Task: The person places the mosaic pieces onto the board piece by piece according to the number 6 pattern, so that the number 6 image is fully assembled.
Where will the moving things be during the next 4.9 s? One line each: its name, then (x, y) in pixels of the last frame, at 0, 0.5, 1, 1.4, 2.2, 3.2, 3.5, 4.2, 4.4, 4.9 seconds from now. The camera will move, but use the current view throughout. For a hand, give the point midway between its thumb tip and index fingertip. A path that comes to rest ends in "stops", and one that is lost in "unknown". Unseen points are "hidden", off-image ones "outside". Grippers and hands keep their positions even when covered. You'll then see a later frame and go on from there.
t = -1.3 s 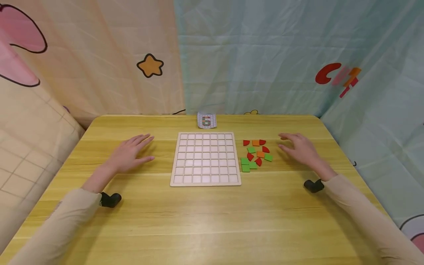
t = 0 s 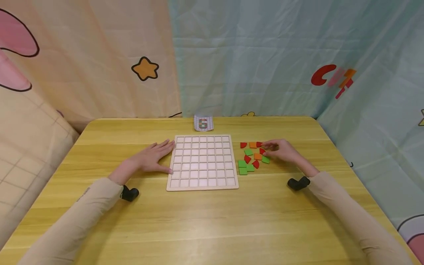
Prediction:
red quarter-circle tile: (262, 151) (262, 151) (262, 150) (262, 149) (253, 143) (228, 141) (222, 142) (211, 142) stops
right hand: (262, 150) (261, 152) (261, 152) (261, 150) (251, 145) (225, 142) (219, 142) (208, 145) stops

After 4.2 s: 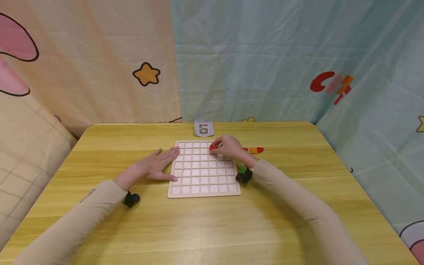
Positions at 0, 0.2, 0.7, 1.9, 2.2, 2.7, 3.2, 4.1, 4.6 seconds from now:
right hand: (209, 150) (208, 150) (207, 151) (224, 146) (234, 144) (250, 146) (253, 150) (254, 152) (252, 148)

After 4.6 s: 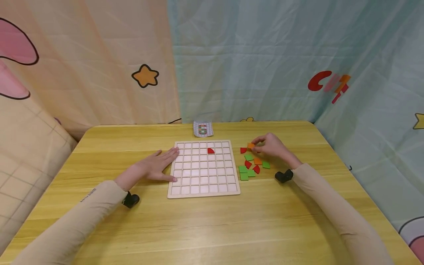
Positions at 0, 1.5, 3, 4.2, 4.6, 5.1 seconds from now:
orange square tile: (250, 146) (220, 148) (204, 150) stops
right hand: (251, 148) (218, 150) (202, 152) (211, 148) (221, 147) (236, 146)

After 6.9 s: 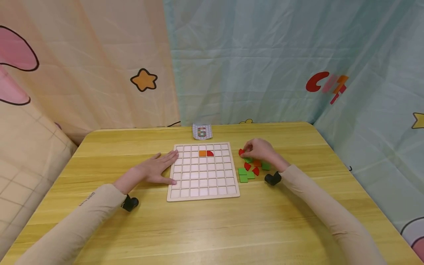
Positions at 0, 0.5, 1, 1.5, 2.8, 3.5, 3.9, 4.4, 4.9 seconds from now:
red quarter-circle tile: (241, 152) (241, 153) (240, 152) (238, 148) (207, 149) (198, 151) (195, 154) stops
right hand: (241, 154) (240, 153) (240, 153) (238, 150) (206, 149) (197, 152) (194, 154) stops

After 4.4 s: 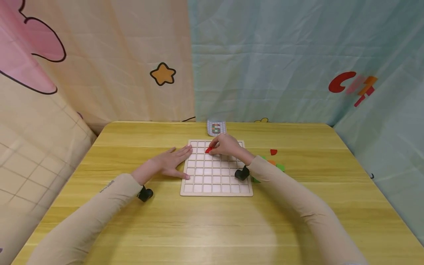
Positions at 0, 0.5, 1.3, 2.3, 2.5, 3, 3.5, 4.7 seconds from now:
right hand: (207, 151) (208, 151) (219, 142) (253, 144) (260, 147) (270, 153) (267, 158) (261, 159)

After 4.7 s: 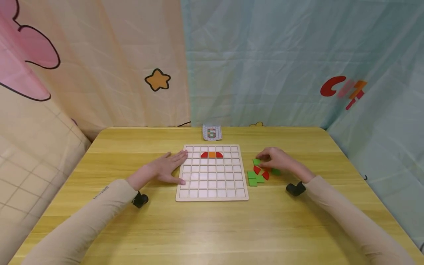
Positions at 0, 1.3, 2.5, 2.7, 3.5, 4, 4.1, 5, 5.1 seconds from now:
green square tile: (257, 162) (243, 155) (213, 157) (209, 157) (205, 161) stops
right hand: (257, 163) (242, 157) (212, 159) (208, 159) (205, 162) (203, 163) (203, 163) (222, 156) (225, 156)

